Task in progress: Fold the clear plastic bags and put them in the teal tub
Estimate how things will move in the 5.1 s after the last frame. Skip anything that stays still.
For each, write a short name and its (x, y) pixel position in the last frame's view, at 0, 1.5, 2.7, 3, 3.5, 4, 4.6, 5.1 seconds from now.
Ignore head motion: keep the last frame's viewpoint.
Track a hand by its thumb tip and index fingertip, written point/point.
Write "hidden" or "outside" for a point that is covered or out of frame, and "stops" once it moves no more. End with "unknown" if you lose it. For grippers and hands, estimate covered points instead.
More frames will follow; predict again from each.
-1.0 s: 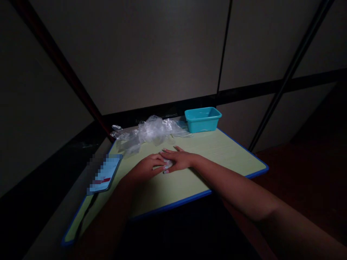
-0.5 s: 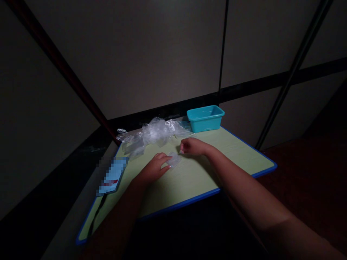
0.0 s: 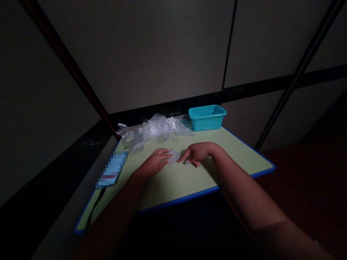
right hand: (188, 165)/(180, 163) (181, 166)/(178, 157) (181, 166)/(177, 156) (182, 164)/(179, 156) (182, 165)/(177, 156) (182, 162)/(178, 157) (180, 153)/(182, 150) (180, 154)/(182, 152)

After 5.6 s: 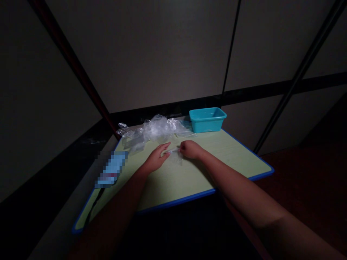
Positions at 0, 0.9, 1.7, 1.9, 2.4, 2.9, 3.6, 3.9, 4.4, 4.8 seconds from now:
small clear plastic bag: (176, 154) (175, 150) (176, 153) (178, 156) (178, 158) stops
left hand: (170, 153)/(171, 144) (168, 152)/(168, 146) (170, 159)/(173, 152) (171, 161)/(174, 153) (168, 160)/(172, 152) (170, 165)/(171, 156) stops
right hand: (179, 150)/(181, 151) (182, 143)/(185, 147) (180, 149)/(179, 142) (183, 146)/(183, 142) (181, 148)/(180, 146) (182, 148)/(184, 148) (186, 147)/(185, 150) (186, 149)/(186, 149) (183, 151)/(183, 152) (183, 151)/(186, 152)

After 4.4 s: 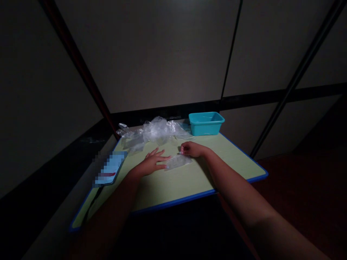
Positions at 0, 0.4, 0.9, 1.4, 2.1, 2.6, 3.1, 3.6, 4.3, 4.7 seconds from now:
right hand: (182, 153)/(182, 154) (182, 153)/(184, 154) (182, 154)/(184, 154) (184, 154)/(185, 154) (184, 154)/(186, 153) (184, 154)/(186, 153) (185, 154)/(186, 153) (184, 150)/(192, 150) (184, 155)/(190, 145) (182, 156)/(190, 152)

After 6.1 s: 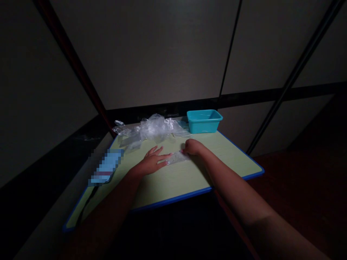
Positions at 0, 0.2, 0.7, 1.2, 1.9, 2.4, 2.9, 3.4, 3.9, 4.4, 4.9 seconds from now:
left hand: (167, 163)/(170, 156) (167, 163)/(170, 155) (167, 163)/(170, 156) (167, 163)/(170, 155) (167, 162)/(170, 155) (167, 159)/(171, 149) (172, 166)/(178, 162) (168, 162)/(178, 158) (171, 165)/(175, 163) stops
right hand: (182, 152)/(187, 149) (181, 151)/(184, 151) (180, 151)/(186, 156) (180, 151)/(186, 156) (183, 162)/(186, 159) (186, 162)/(185, 159) (183, 163)/(185, 159) (182, 162)/(185, 159) (184, 154)/(186, 158) (184, 154)/(186, 157) (182, 149)/(185, 153)

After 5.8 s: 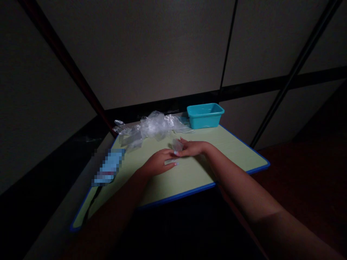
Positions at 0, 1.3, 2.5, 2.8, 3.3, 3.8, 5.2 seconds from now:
left hand: (176, 164)/(180, 158) (176, 164)/(180, 156) (177, 163)/(180, 151) (177, 164)/(181, 152) (176, 164)/(180, 157) stops
right hand: (173, 156)/(176, 152) (175, 145)/(175, 143) (178, 150)/(179, 141) (181, 154)/(181, 138) (184, 154)/(181, 139) (182, 149)/(183, 140) (182, 143)/(187, 141)

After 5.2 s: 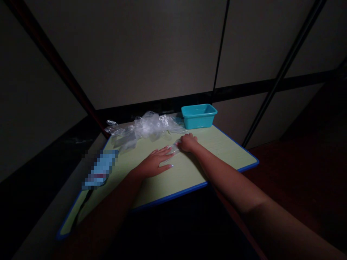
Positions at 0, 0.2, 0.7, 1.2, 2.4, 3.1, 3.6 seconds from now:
small clear plastic bag: (175, 147) (174, 147) (173, 147) (175, 145) (170, 145) (170, 148) (167, 150)
left hand: (171, 167)/(175, 155) (171, 167)/(175, 155) (171, 167)/(175, 155) (171, 167)/(174, 155) (170, 162)/(173, 152) (172, 159)/(175, 151) (166, 161)/(167, 154)
right hand: (176, 144)/(181, 141) (175, 142)/(181, 141) (174, 147)/(177, 145) (172, 150)/(172, 140) (175, 150)/(169, 141) (175, 152)/(168, 141) (174, 150)/(166, 141)

